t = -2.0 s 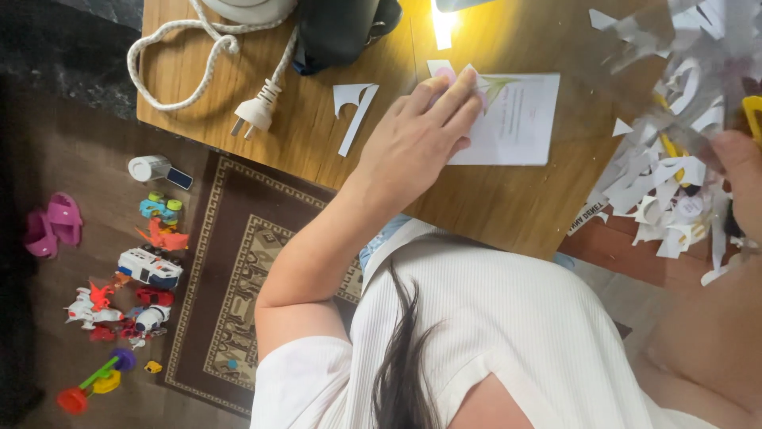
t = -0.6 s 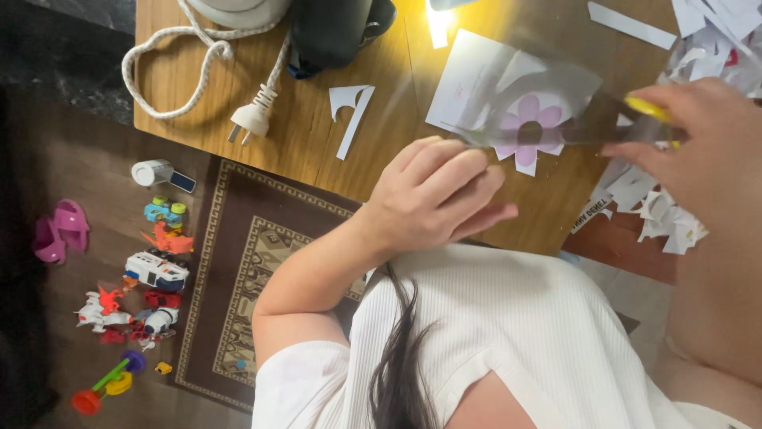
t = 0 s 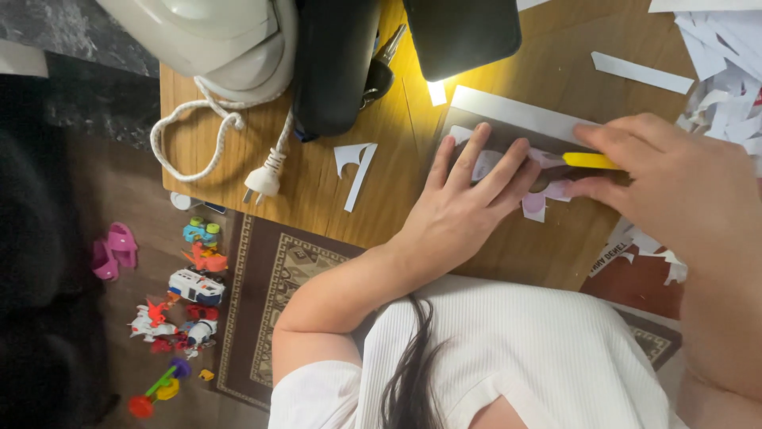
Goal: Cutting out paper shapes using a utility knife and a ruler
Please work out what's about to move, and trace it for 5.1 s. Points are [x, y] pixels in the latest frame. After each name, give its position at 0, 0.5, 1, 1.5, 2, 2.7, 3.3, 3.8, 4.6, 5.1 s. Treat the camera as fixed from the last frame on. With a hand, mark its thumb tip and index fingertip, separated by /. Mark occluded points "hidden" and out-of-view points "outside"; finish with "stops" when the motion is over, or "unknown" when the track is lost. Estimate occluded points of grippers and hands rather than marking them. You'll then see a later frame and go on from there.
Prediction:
yellow utility knife: [592, 161] [609, 177] [599, 185] [597, 188] [596, 184] [596, 185] [596, 186] [597, 186] [599, 169] [588, 178]
left hand: [496, 189]/[537, 165] [507, 182]/[538, 157] [512, 182]/[536, 158] [503, 184]/[537, 161] [503, 181]/[536, 160] [501, 183]/[535, 166] [500, 184]/[537, 163] [504, 184]/[537, 163] [532, 233]/[544, 169] [531, 207]/[543, 166]
right hand: [567, 182]/[589, 128] [614, 155]/[600, 136] [612, 162]/[598, 139] [604, 173]/[597, 142] [607, 160]/[595, 136] [622, 162]/[595, 136] [623, 171]/[595, 139] [620, 170]/[594, 139] [611, 151]/[584, 120] [623, 157]/[572, 127]

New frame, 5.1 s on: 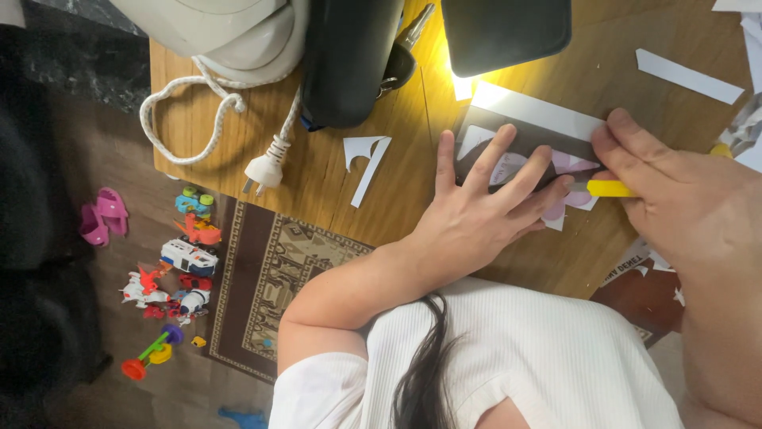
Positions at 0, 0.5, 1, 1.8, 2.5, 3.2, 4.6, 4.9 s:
white card with pink flower print: [532, 155] [532, 155] [532, 155] [532, 155] [532, 155] [532, 155] [561, 153] [516, 179]
transparent triangular ruler: [532, 162] [531, 163] [537, 162] [525, 165] [537, 166] [537, 179] hidden [697, 112]
yellow utility knife: [611, 188] [610, 189] [653, 158] [496, 103] [639, 154] [729, 78] hidden outside
white paper strip with angled end: [689, 76] [689, 76] [689, 76] [689, 76] [689, 76] [685, 57] hidden hidden
long white paper strip: hidden hidden hidden hidden [548, 120] [650, 78] hidden hidden
left hand: [548, 216]/[568, 177] [553, 216]/[567, 178] [541, 238]/[567, 178] [531, 249]/[566, 182] [533, 257]/[560, 182] [545, 258]/[564, 187] [563, 284]/[587, 214] [514, 314]/[516, 227]
right hand: [651, 168]/[601, 131] [645, 169]/[599, 133] [630, 164]/[655, 112] [553, 149]/[512, 103] [704, 173]/[648, 151] [691, 107]/[740, 94] unknown

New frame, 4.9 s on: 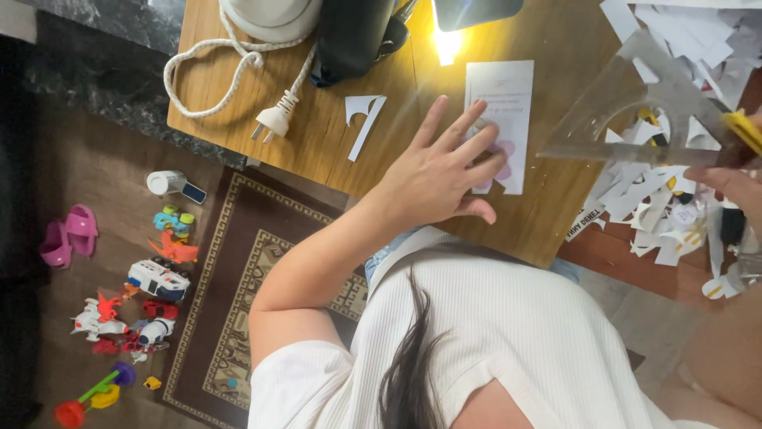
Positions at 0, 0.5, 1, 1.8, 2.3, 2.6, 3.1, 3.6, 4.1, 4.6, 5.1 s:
transparent triangular ruler: [637, 113] [534, 119] [526, 119] [525, 124] [526, 124] [526, 125] [525, 123] [525, 121] [520, 111] [521, 112] [530, 111]
yellow utility knife: [744, 129] [605, 98] [584, 110] [596, 136] [598, 138] [597, 138] [598, 134] [598, 129] [501, 86] [526, 92] [593, 47]
short white paper strip: hidden hidden hidden hidden hidden hidden hidden hidden hidden [503, 84] [533, 78]
left hand: [502, 226]/[500, 159] [528, 160]/[535, 130] [503, 143]/[527, 109] [503, 147]/[530, 111] [507, 147]/[530, 109] [504, 164]/[530, 111] [508, 160]/[530, 110] [500, 166]/[530, 110] [501, 160]/[529, 109] [514, 171]/[525, 111] [497, 152]/[528, 113]
right hand: [690, 170]/[717, 163] [586, 128]/[597, 91] [572, 126]/[585, 86] [588, 120]/[594, 105] [589, 126]/[596, 107] [588, 123]/[595, 106] [589, 118]/[595, 102] [589, 119]/[594, 98] [561, 85]/[519, 75] [581, 94]/[543, 82] [574, 68]/[603, 41]

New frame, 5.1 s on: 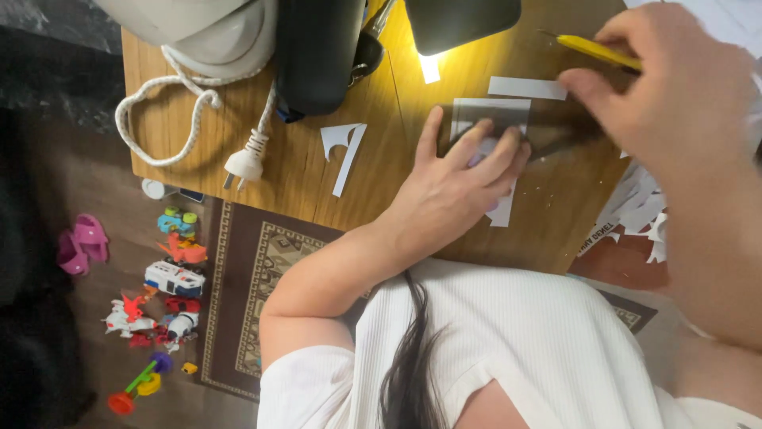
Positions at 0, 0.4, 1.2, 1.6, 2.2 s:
white card with pink flower print: [489, 157] [489, 157] [489, 157] [508, 153] [514, 175]
transparent triangular ruler: [524, 139] [525, 147] [695, 109] [741, 134] [738, 114]
yellow utility knife: [598, 51] [615, 118] [751, 168] outside [708, 161]
left hand: [490, 183]/[521, 146] [491, 168]/[514, 156] [479, 175]/[480, 123] [498, 185]/[541, 91] [514, 175]/[556, 107]
right hand: [575, 76]/[610, 43] [575, 144]/[618, 102] [709, 182]/[732, 152] outside [707, 189]/[729, 166]

